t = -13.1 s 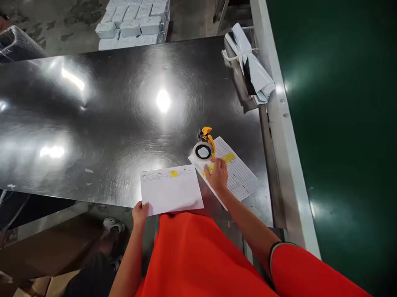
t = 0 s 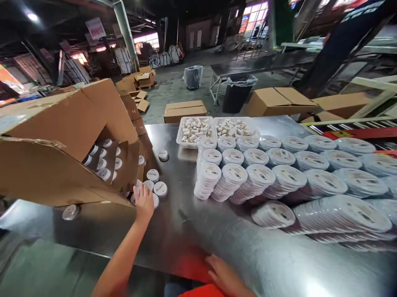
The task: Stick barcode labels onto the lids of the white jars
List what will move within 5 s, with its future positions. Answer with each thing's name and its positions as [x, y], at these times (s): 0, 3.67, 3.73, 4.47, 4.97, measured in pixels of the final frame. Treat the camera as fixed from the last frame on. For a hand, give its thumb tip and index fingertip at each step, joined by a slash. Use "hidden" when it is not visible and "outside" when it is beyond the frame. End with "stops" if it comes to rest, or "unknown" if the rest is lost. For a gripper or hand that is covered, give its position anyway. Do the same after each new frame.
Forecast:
white round jar: hidden [125, 195] [125, 195] [141, 205] [144, 212]
white round jar: hidden [139, 186] [139, 186] [155, 205] [159, 211]
white round jar: [148, 186] [148, 186] [148, 186] [168, 212] [173, 221]
white round jar: [153, 176] [153, 176] [153, 176] [180, 202] [187, 213]
white round jar: hidden [140, 199] [140, 199] [151, 225] [153, 232]
white round jar: [153, 200] [153, 200] [153, 200] [166, 232] [167, 243]
white round jar: [160, 189] [160, 189] [160, 187] [181, 227] [189, 239]
left hand: [150, 197]/[150, 191] [136, 211]/[134, 206] [138, 209]/[135, 203] [167, 227]/[158, 207] [150, 242]/[154, 228]

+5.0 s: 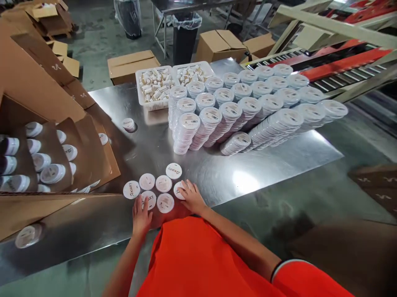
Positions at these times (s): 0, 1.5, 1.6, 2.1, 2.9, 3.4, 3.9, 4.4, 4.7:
white round jar: [131, 190] [131, 190] [131, 190] [131, 190] [131, 190] [131, 190] [132, 189] [133, 195] [125, 214]
white round jar: [174, 171] [174, 171] [174, 171] [174, 171] [174, 171] [174, 171] [176, 169] [201, 184] [200, 184]
white round jar: [148, 200] [145, 209] [145, 209] [150, 211] [149, 211] stops
white round jar: [181, 190] [183, 198] [185, 198] [185, 198] [184, 199] stops
left hand: [149, 210]/[147, 197] [145, 221]/[143, 199] [148, 217]/[137, 199] [147, 222]/[153, 202] [155, 217]/[153, 198] [158, 215]/[157, 200] [139, 196]/[134, 185] [136, 198]/[129, 186] [118, 213]/[120, 204]
right hand: [182, 200]/[177, 188] [177, 209]/[174, 193] [169, 210]/[167, 194] [168, 215]/[161, 203] [185, 210]/[183, 192] [182, 205]/[178, 187] [177, 178]/[173, 167] [203, 181]/[206, 181] [205, 193]/[195, 181]

